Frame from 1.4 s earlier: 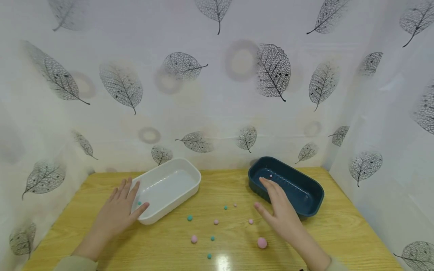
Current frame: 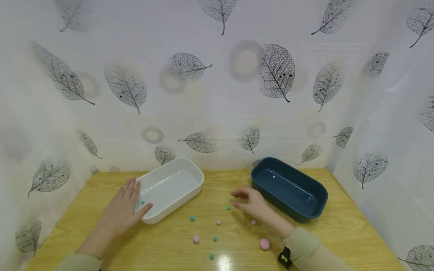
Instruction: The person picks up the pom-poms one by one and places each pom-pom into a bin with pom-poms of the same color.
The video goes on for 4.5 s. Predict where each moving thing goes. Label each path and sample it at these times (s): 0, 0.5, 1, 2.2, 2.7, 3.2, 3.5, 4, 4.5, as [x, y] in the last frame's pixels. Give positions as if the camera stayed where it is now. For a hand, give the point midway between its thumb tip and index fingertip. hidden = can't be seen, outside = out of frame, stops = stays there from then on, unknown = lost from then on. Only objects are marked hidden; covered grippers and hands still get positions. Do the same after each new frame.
small teal pom-pom: [229, 209] [229, 209] [229, 209] [227, 206] [226, 201] [218, 187] [211, 180] [199, 172] [193, 178]
right hand: [232, 200] [227, 204] [227, 207] [226, 208] [226, 202] [217, 188] [209, 181] [198, 173] [188, 171]

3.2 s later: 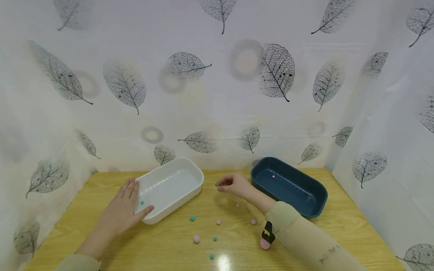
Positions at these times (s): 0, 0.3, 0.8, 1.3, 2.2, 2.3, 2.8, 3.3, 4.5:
small teal pom-pom: [218, 187] [211, 180] [199, 172] [193, 178] [179, 194] stops
right hand: [217, 188] [209, 181] [198, 173] [187, 171] [188, 172] [187, 172] [190, 171] [201, 175] [216, 212]

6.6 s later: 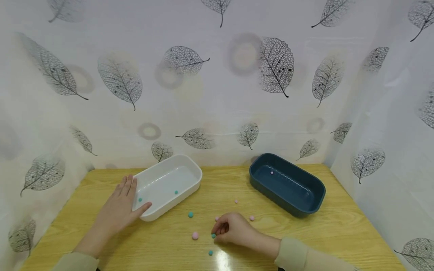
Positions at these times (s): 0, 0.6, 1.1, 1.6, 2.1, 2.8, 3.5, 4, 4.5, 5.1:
small teal pom-pom: [214, 236] [214, 235] [215, 235] [215, 231] [211, 203] [198, 177] hidden hidden [168, 174] [168, 174]
right hand: [212, 240] [212, 239] [213, 238] [214, 234] [208, 205] [197, 179] [187, 168] [182, 166] stops

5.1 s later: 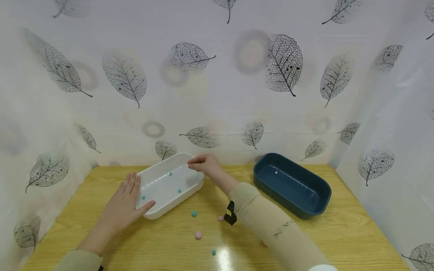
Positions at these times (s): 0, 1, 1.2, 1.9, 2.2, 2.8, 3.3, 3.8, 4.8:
small teal pom-pom: [214, 252] [214, 252] [214, 252] [214, 252] [214, 252] [214, 252] [214, 253] [214, 251] [210, 224]
right hand: [188, 165] [197, 194] [198, 205] [207, 230] [210, 241] [211, 253] [211, 257] [211, 256] [208, 225]

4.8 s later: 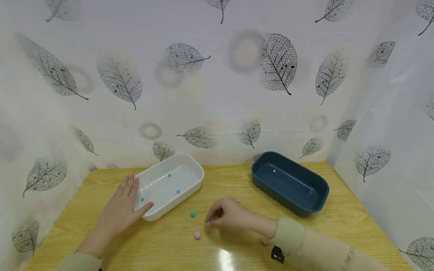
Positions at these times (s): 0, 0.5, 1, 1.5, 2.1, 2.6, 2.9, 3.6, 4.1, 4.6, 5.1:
small teal pom-pom: [209, 224] [202, 203] hidden hidden hidden hidden [196, 181] stops
right hand: [207, 225] [200, 205] [192, 188] [188, 170] [187, 164] [188, 164] [188, 164] [190, 166] [193, 173] [197, 188] [195, 198]

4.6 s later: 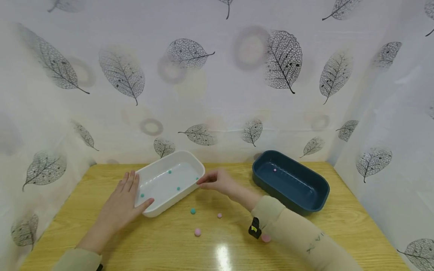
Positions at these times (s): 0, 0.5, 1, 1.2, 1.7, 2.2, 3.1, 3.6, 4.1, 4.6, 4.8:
larger teal pom-pom: [193, 211] [193, 211] [193, 211] [193, 211] [193, 211] [192, 211] [192, 209] [193, 208] [192, 205] [194, 199] [195, 194]
right hand: [198, 185] [196, 195] [193, 200] [192, 203] [191, 209] [191, 211] [191, 212] [191, 211] [192, 207] [193, 201] [193, 197]

